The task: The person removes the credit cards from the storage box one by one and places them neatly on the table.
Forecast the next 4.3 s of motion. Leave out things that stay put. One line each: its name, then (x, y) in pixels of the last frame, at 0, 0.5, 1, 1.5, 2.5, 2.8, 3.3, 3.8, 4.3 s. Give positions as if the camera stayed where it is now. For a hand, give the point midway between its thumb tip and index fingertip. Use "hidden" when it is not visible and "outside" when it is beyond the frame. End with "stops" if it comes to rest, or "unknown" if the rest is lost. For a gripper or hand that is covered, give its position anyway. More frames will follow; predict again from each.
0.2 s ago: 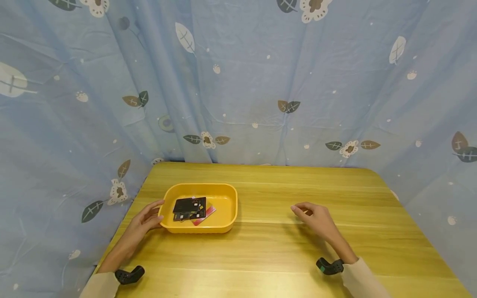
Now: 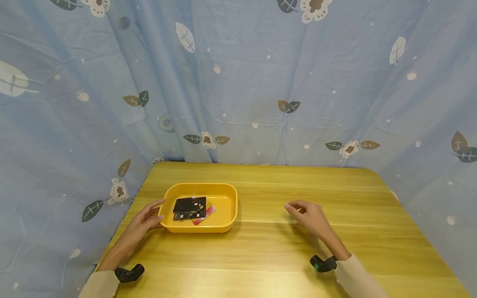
right hand: (284, 206) (265, 202) (253, 203) (239, 201) (208, 203) (203, 204) (198, 206) stops

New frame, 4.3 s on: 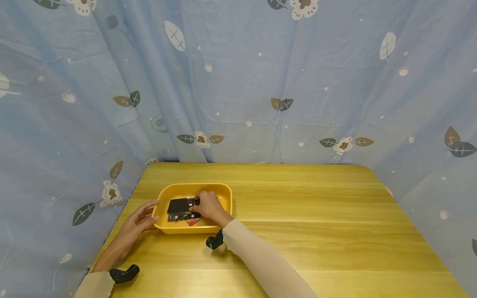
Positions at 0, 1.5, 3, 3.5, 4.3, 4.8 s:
plain black credit card: (180, 205) (182, 202) (220, 187) (239, 182) (260, 183) (268, 183)
right hand: (189, 204) (189, 196) (228, 182) (248, 177) (269, 178) (276, 178)

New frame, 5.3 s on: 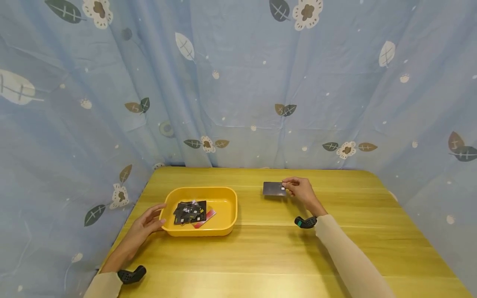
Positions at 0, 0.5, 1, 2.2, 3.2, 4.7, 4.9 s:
right hand: (281, 183) (278, 181) (276, 180) (278, 179) (262, 173) (220, 186) (214, 190)

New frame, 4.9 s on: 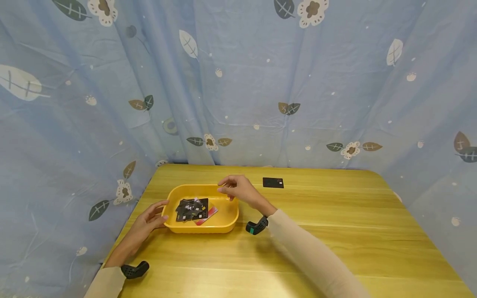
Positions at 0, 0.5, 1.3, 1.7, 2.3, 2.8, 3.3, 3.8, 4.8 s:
right hand: (216, 188) (204, 195) (196, 202) (190, 209) (190, 209) (194, 210) (195, 212) (192, 216) (200, 195)

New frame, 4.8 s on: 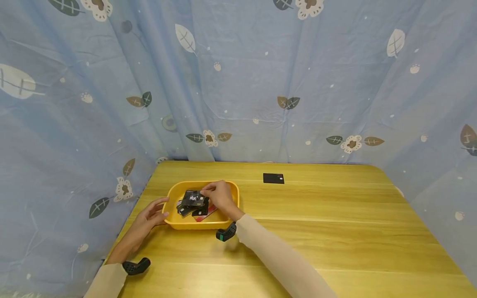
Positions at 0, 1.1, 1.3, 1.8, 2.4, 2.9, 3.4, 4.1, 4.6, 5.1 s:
black VIP card: (193, 199) (208, 190) (214, 189) (227, 186) (245, 184) (262, 186) (279, 186) (286, 190) (296, 187) (303, 184)
right hand: (199, 192) (215, 183) (221, 182) (235, 180) (253, 179) (271, 181) (288, 181) (295, 184) (304, 181) (310, 178)

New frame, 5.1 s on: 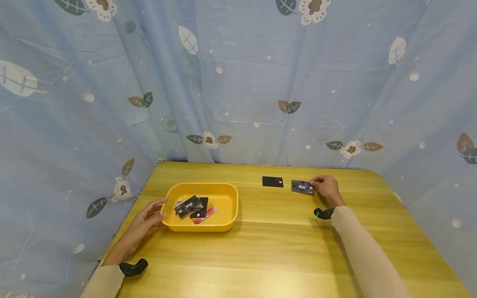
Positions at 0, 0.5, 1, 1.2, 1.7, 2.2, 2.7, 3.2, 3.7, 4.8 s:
right hand: (309, 182) (305, 179) (305, 178) (306, 178) (306, 178) (300, 170) (285, 168) (268, 169) (249, 173) (218, 184)

